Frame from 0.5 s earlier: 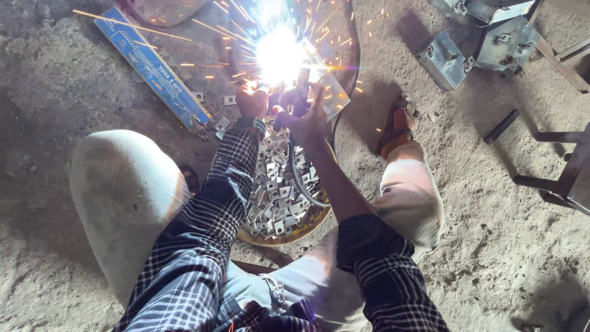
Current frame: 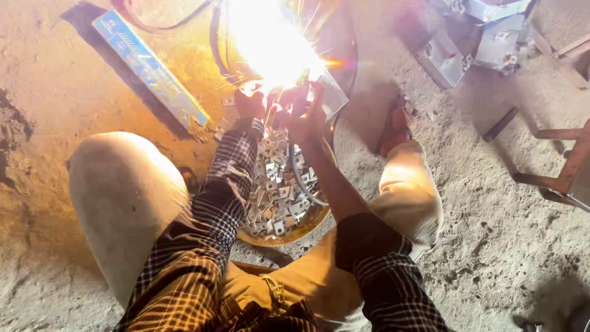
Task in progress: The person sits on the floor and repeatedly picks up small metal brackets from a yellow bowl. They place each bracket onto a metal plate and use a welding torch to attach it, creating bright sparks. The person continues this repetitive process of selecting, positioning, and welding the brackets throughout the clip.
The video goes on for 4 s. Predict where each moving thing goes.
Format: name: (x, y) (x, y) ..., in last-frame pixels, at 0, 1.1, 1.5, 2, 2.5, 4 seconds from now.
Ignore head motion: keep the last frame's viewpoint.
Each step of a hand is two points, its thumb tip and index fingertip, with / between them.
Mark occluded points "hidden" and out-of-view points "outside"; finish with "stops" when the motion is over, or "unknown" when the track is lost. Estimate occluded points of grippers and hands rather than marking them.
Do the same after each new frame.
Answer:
black welding electrode holder with cable: (297, 98) (297, 99) (297, 103) (295, 102) (296, 103) (402, 94)
left hand: (268, 83)/(268, 84) (276, 126)/(275, 121) (275, 126)/(276, 122) (275, 126)/(275, 123) (274, 128)/(272, 124) (293, 128)/(290, 125)
right hand: (275, 108)/(312, 83) (277, 114)/(312, 98) (275, 115)/(310, 96) (274, 116)/(307, 97) (273, 118)/(305, 98) (405, 83)/(420, 82)

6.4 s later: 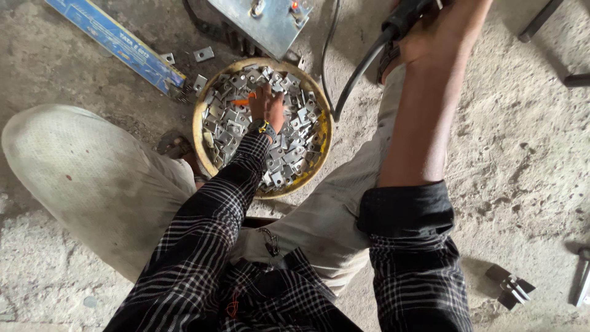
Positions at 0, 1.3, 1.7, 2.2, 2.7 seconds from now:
black welding electrode holder with cable: (410, 13) (254, 15) (247, 23) (244, 36) (246, 39)
shiny rectangular metal plate box: (263, 17) outside outside (258, 6) (258, 6)
small metal bracket with hole: (300, 11) (287, 5) (292, 5) stops
small metal bracket with hole: (275, 88) (232, 10) (239, 12) hidden hidden
left hand: (284, 110)/(278, 94) (238, 15)/(241, 19) (242, 18)/(247, 24) (243, 24)/(244, 27) (247, 30)/(248, 36)
right hand: outside (238, 40)/(271, 9) (230, 50)/(261, 11) (230, 58)/(256, 15) (230, 61)/(254, 19)

